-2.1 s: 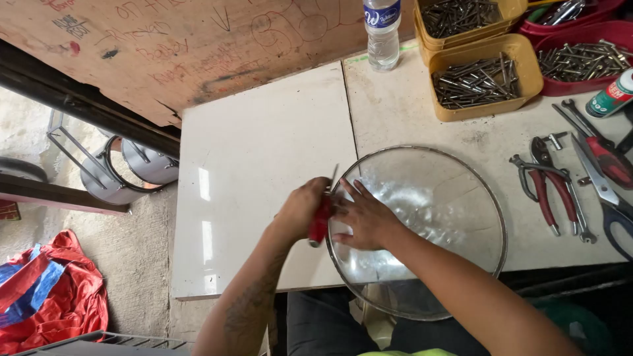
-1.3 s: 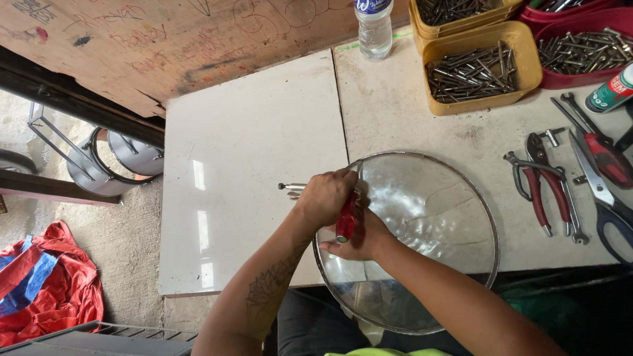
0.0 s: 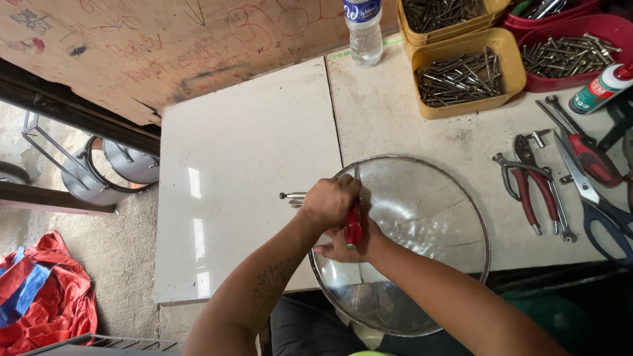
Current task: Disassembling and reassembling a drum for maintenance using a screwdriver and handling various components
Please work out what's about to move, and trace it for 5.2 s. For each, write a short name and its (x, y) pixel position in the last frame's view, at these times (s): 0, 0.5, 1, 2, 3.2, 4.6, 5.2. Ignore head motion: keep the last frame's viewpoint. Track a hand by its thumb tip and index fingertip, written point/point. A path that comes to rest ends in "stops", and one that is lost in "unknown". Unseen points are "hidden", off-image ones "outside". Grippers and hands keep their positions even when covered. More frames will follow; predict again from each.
red-handled screwdriver clamped in locking pliers: (353, 214) (350, 204) (355, 213) (356, 212) (363, 205) (343, 210) (336, 203)
left hand: (355, 197)/(353, 193) (352, 190)/(351, 188) (355, 197)/(355, 192) (356, 199)/(357, 191) (363, 195)/(360, 187) (349, 195)/(344, 192) (344, 190)/(340, 189)

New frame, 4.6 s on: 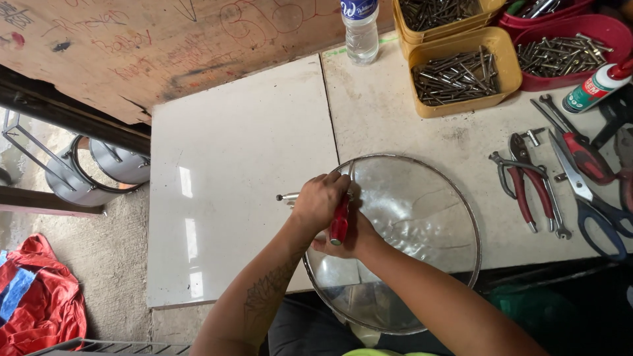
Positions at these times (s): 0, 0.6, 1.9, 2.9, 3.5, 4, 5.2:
right hand: (310, 244)/(324, 231) (312, 241)/(325, 230) (313, 242)/(319, 226) (307, 247)/(317, 235) (309, 246)/(311, 225) (310, 244)/(314, 226) (307, 245)/(319, 228)

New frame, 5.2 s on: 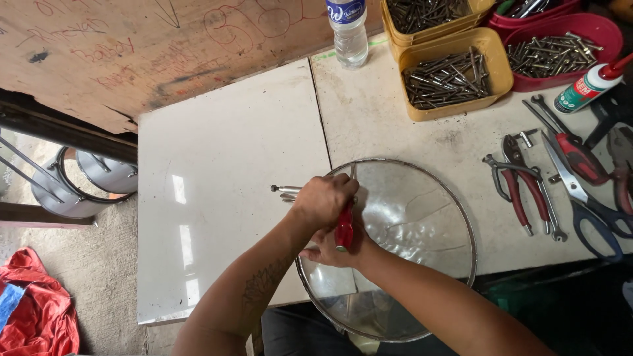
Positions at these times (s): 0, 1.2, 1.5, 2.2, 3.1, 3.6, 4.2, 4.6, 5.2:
red-handled screwdriver clamped in locking pliers: (346, 216) (359, 207) (348, 213) (335, 210) (346, 212) (347, 203) (348, 203) stops
right hand: (301, 254)/(313, 235) (330, 223)/(309, 221) (304, 248)/(309, 237) (304, 254)/(298, 244) (301, 254)/(305, 248) (298, 255)/(303, 249) (299, 253)/(306, 245) (303, 254)/(310, 244) (303, 255)/(312, 245)

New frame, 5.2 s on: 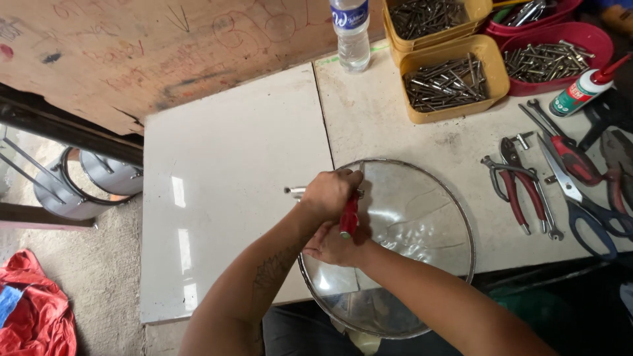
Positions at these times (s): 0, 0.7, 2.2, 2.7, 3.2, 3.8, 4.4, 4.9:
red-handled screwdriver clamped in locking pliers: (351, 206) (358, 214) (362, 204) (264, 231) (269, 238) (259, 243) (259, 245) (260, 237)
clear drumhead with metal rim: (387, 248) (385, 249) (389, 246) (385, 242) (381, 241) (384, 235) stops
left hand: (358, 196)/(354, 187) (359, 200)/(358, 189) (363, 192)/(361, 183) (263, 225)/(261, 218) (256, 242)/(254, 223) (250, 253)/(247, 238) (251, 253)/(246, 240) (250, 247)/(247, 230)
right hand: (303, 255)/(312, 245) (302, 252)/(316, 241) (306, 251)/(317, 241) (303, 250)/(297, 236) (447, 251)/(450, 231) (470, 253)/(480, 239) stops

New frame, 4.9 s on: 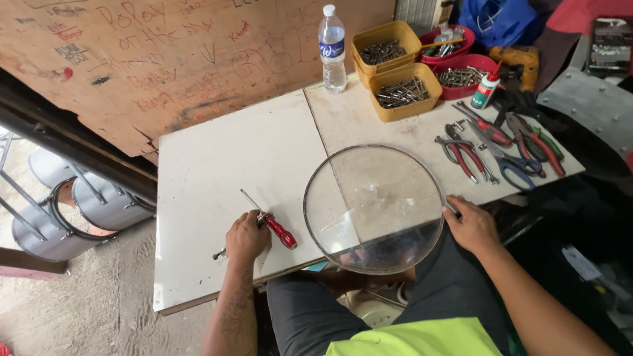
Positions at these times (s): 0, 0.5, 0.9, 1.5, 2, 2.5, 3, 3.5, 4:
red-handled screwdriver clamped in locking pliers: (271, 221) (238, 199) (333, 180) (347, 176) (344, 177) (339, 178) (345, 177) (345, 176) (348, 182)
left hand: (264, 228)/(259, 216) (264, 195)/(252, 197) (335, 175)/(333, 173) (347, 165)/(348, 167) (344, 164)/(346, 165) (343, 165)/(344, 164) (348, 166)/(348, 166) (350, 168)/(349, 165) (352, 171)/(352, 166)
right hand: (445, 209)/(449, 198) (397, 196)/(397, 181) (350, 182)/(351, 162) (350, 185)/(353, 166) (349, 185)/(350, 169) (349, 186)/(349, 174) stops

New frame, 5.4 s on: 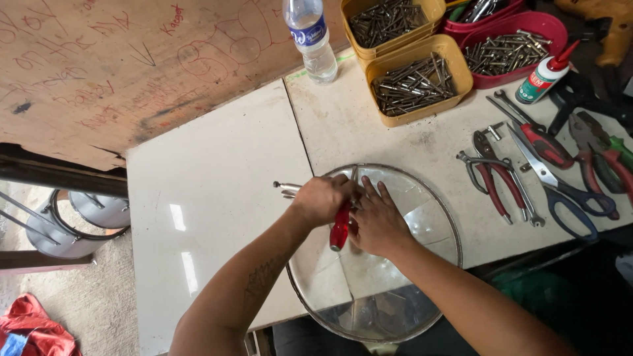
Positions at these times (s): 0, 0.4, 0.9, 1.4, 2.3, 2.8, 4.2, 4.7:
red-handled screwdriver clamped in locking pliers: (343, 215) (345, 215) (346, 209) (346, 210) (350, 215) (345, 204) (408, 225) (373, 273)
left hand: (348, 199)/(349, 194) (348, 201)/(349, 195) (349, 198)/(349, 192) (350, 198)/(349, 191) (353, 201)/(353, 193) (351, 195)/(347, 190) (453, 239)/(429, 202) (390, 271)/(373, 251)
right hand: (345, 227)/(349, 211) (347, 228)/(349, 210) (348, 227)/(344, 200) (348, 226)/(343, 200) (348, 225)/(345, 197) (347, 224)/(343, 199) (416, 264)/(424, 278) (388, 303)/(393, 300)

